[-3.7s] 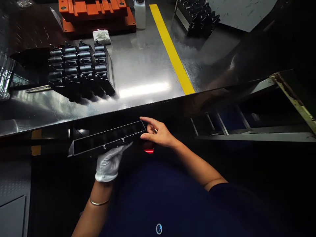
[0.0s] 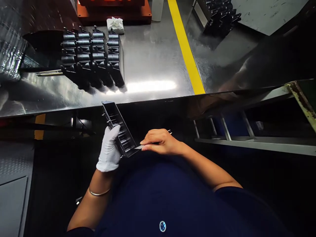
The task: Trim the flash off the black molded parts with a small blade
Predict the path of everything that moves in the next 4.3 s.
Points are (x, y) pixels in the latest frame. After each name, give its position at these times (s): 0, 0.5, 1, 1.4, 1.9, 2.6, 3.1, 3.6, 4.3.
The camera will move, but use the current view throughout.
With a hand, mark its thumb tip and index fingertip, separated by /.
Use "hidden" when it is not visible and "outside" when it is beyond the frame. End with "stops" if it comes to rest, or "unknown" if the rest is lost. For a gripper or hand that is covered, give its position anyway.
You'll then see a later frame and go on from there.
black molded plastic part: (119, 130) (132, 143) (125, 158) (127, 161) (135, 153) (135, 138) (137, 141) (134, 142) (140, 148)
small metal trimming blade: (152, 141) (153, 112) (164, 119) (162, 119) (165, 122) (169, 128) (168, 132) (173, 131) (168, 136)
left hand: (121, 126)/(121, 127) (133, 139)/(135, 134) (128, 149)/(137, 143) (129, 151)/(140, 154) (137, 146)/(143, 136) (139, 149)/(127, 133) (141, 153)/(133, 135) (134, 147)/(129, 136) (133, 152)/(135, 140)
right hand: (142, 150)/(140, 147) (145, 116)/(145, 115) (154, 132)/(152, 129) (152, 131)/(150, 128) (148, 122)/(151, 131) (150, 140)/(160, 135) (150, 147)/(161, 139) (157, 133)/(160, 137) (157, 148)/(172, 147)

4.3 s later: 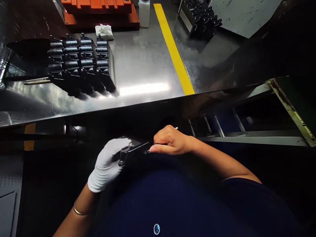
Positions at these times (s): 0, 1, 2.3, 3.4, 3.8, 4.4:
black molded plastic part: (133, 151) (131, 149) (134, 145) (125, 140) (125, 143) (121, 149)
small metal trimming blade: (160, 137) (156, 130) (153, 135) (144, 130) (145, 127) (143, 134)
left hand: (127, 156)/(128, 144) (130, 146)/(132, 142) (133, 149)/(133, 136) (120, 139)/(123, 129) (120, 146)/(123, 137) (120, 146)/(121, 141)
right hand: (149, 151)/(165, 148) (139, 158)/(151, 139) (143, 151)/(147, 142) (141, 131)/(142, 133) (144, 126)/(146, 130) (140, 135)/(142, 138)

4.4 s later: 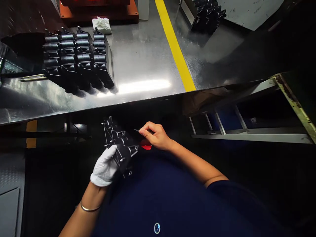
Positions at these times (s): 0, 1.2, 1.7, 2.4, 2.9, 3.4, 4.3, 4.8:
black molded plastic part: (120, 146) (124, 140) (125, 132) (118, 135) (120, 140) (122, 140) (116, 137) (113, 136)
small metal trimming blade: (142, 132) (157, 135) (163, 120) (147, 126) (151, 133) (150, 129) (144, 132) (136, 131)
left hand: (119, 143)/(121, 138) (123, 140)/(126, 133) (123, 145)/(121, 131) (118, 139)/(114, 130) (122, 146)/(122, 137) (124, 144)/(123, 132) (111, 140)/(111, 130) (116, 141)/(114, 128)
right hand: (139, 132)/(142, 136) (142, 151)/(154, 146) (149, 129)/(148, 117) (138, 126)/(141, 128) (134, 159)/(148, 145) (135, 139)/(144, 137) (142, 132)/(153, 139) (131, 129)/(130, 134)

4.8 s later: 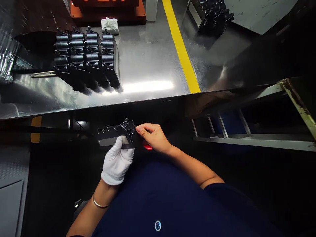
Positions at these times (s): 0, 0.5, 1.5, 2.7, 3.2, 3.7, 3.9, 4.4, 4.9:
black molded plastic part: (117, 135) (125, 138) (121, 139) (100, 141) (107, 140) (116, 139) (125, 140) stops
small metal trimming blade: (140, 130) (145, 133) (153, 130) (143, 135) (156, 133) (163, 132) stops
left hand: (119, 140)/(119, 127) (118, 140)/(120, 128) (119, 142)/(124, 128) (126, 143)/(120, 139) (128, 139)/(124, 138) (131, 142)/(130, 137) (133, 142)/(135, 137) stops
right hand: (136, 128)/(134, 133) (143, 132)/(139, 136) (144, 134)/(140, 135) (140, 135)/(144, 143) (143, 132)/(142, 134) (146, 147)/(151, 148) (148, 146)/(155, 146) (145, 145)/(156, 144) (147, 147)/(155, 147)

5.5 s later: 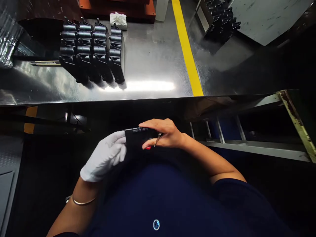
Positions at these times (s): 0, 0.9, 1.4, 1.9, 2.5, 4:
black molded plastic part: (137, 142) (135, 155) (137, 160) (136, 151) (134, 152) (134, 150)
small metal trimming blade: (157, 140) (151, 141) (148, 132) (146, 140) (149, 141) (157, 140)
left hand: (132, 140)/(133, 133) (138, 139)/(134, 147) (139, 145)/(135, 152) (132, 138)/(131, 144) (132, 137)/(129, 143) (132, 133)/(129, 142)
right hand: (142, 151)/(137, 131) (146, 145)/(142, 145) (145, 135)/(145, 137) (145, 140)/(146, 147) (148, 141)/(151, 149) (140, 157)/(158, 149)

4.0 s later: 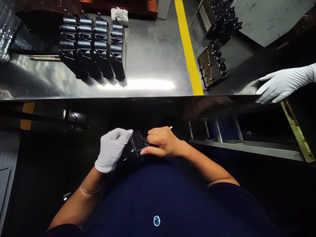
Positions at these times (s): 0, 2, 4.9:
black molded plastic part: (133, 147) (131, 144) (66, 58)
black molded plastic part: (209, 16) (209, 16) (194, 27)
left hand: (132, 131)/(129, 139) (127, 122)/(127, 136) unknown
right hand: (140, 154)/(158, 147) (144, 133)/(145, 139) (194, 33)/(201, 29)

